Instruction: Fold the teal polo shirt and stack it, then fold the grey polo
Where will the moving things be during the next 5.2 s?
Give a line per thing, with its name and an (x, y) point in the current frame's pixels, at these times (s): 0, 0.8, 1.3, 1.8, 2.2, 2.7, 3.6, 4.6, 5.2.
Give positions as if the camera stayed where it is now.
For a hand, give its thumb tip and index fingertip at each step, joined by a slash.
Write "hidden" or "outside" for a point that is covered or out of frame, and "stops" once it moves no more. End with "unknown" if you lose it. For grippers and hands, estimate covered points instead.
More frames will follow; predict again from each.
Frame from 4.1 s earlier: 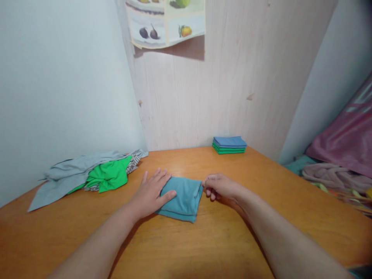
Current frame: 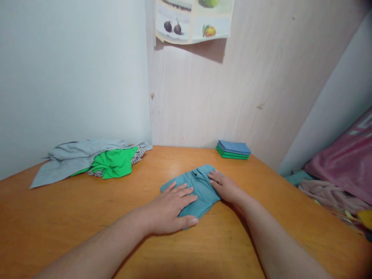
left hand: (197, 224)/(199, 200) (194, 215)/(198, 198) (195, 215)/(198, 198) (195, 216)/(199, 198) (196, 216)/(199, 198) (196, 214)/(199, 197) (193, 201)/(196, 193) (190, 194)/(182, 199) (195, 202)/(189, 209)
right hand: (210, 180)/(206, 175) (204, 175)/(204, 168) (204, 172)/(207, 170) (204, 171)/(204, 170) (206, 166)/(203, 166) (199, 176)/(197, 168) (204, 225)/(199, 228) (199, 231)/(191, 237) (197, 240)/(192, 242)

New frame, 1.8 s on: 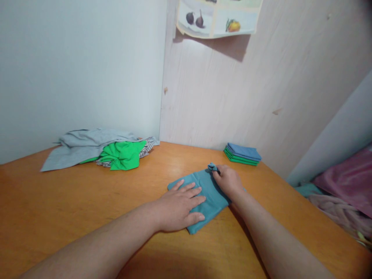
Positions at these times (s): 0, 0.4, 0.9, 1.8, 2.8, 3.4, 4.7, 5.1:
left hand: (203, 219)/(206, 201) (204, 219)/(207, 201) (204, 217)/(206, 200) (201, 204)/(203, 195) (199, 196)/(190, 200) (204, 204)/(196, 211) (190, 223)/(200, 213) (193, 227)/(199, 214)
right hand: (213, 173)/(212, 172) (215, 168)/(211, 167) (207, 177)/(204, 169) (212, 230)/(207, 232) (208, 236)/(198, 241) (204, 245)/(198, 247) (215, 204)/(218, 208) (224, 207)/(221, 206)

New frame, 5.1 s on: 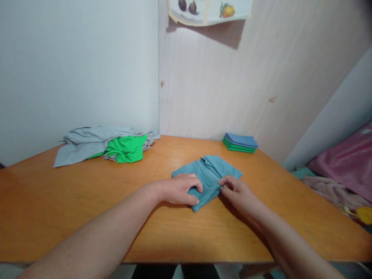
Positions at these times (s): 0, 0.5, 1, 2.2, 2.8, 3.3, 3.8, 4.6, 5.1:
teal polo shirt: (208, 178) (207, 178) (207, 178) (207, 177) (208, 178) (209, 179) (210, 180) (196, 177) (194, 179)
left hand: (196, 205)/(201, 195) (198, 204)/(201, 194) (199, 204)/(201, 194) (201, 192)/(200, 189) (206, 198)/(206, 181) (205, 197)/(206, 181) (206, 198)/(206, 181) (204, 197)/(206, 184) (190, 199)/(198, 181)
right hand: (223, 189)/(220, 188) (216, 186)/(218, 191) (214, 182)/(218, 189) (214, 192)/(213, 195) (245, 163)/(243, 164) (235, 172)/(233, 169) (227, 169)/(234, 170) (207, 181)/(205, 181) (201, 195)/(195, 190)

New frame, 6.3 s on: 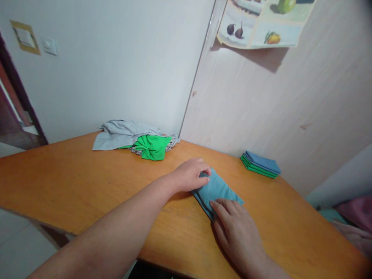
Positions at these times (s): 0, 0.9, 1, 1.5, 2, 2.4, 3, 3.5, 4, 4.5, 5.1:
teal polo shirt: (215, 192) (218, 194) (217, 195) (218, 192) (245, 228) outside outside outside outside outside outside
left hand: (204, 180)/(207, 178) (204, 209)/(214, 206) (203, 210)/(213, 205) (206, 218)/(214, 205) (241, 223)/(238, 213) outside/(249, 253) outside outside outside outside outside
right hand: (219, 219)/(209, 205) (253, 221)/(246, 204) (246, 225)/(238, 202) (229, 214)/(222, 208) (263, 247)/(256, 209) outside outside outside outside unknown

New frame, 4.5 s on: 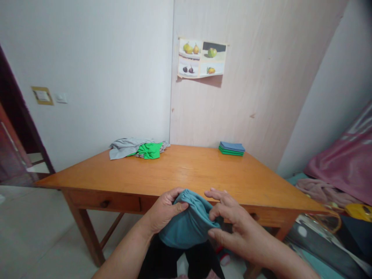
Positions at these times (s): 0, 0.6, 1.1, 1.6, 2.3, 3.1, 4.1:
teal polo shirt: (189, 221) (190, 222) (192, 225) (192, 222) (193, 220) (193, 227) (201, 236)
left hand: (189, 206)/(190, 199) (188, 209)/(190, 202) (195, 211)/(197, 209) (192, 210)/(193, 208) (190, 208)/(192, 202) (200, 212)/(199, 210) (210, 223)/(203, 206)
right hand: (213, 235)/(212, 224) (218, 222)/(216, 225) (209, 219)/(208, 221) (214, 222)/(215, 230) (220, 231)/(213, 198) (211, 227)/(206, 214) (210, 218)/(211, 219)

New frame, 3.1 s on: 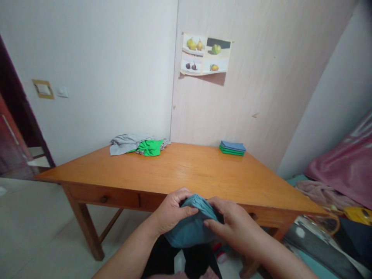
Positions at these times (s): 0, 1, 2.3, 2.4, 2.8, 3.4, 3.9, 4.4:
teal polo shirt: (192, 225) (199, 234) (217, 216) (216, 215) (208, 182) (200, 169) (198, 171) (198, 173)
left hand: (200, 210)/(198, 208) (209, 222)/(202, 205) (202, 214)/(200, 197) (201, 212)/(202, 200) (193, 179)/(198, 173) (189, 170)/(191, 169) (180, 159)/(181, 159) (184, 162)/(186, 163)
right hand: (210, 226)/(206, 212) (209, 217)/(210, 217) (232, 202)/(229, 202) (231, 201)/(228, 200) (224, 181)/(224, 178) (214, 176)/(209, 170) (217, 169)/(215, 168) (198, 156)/(194, 156)

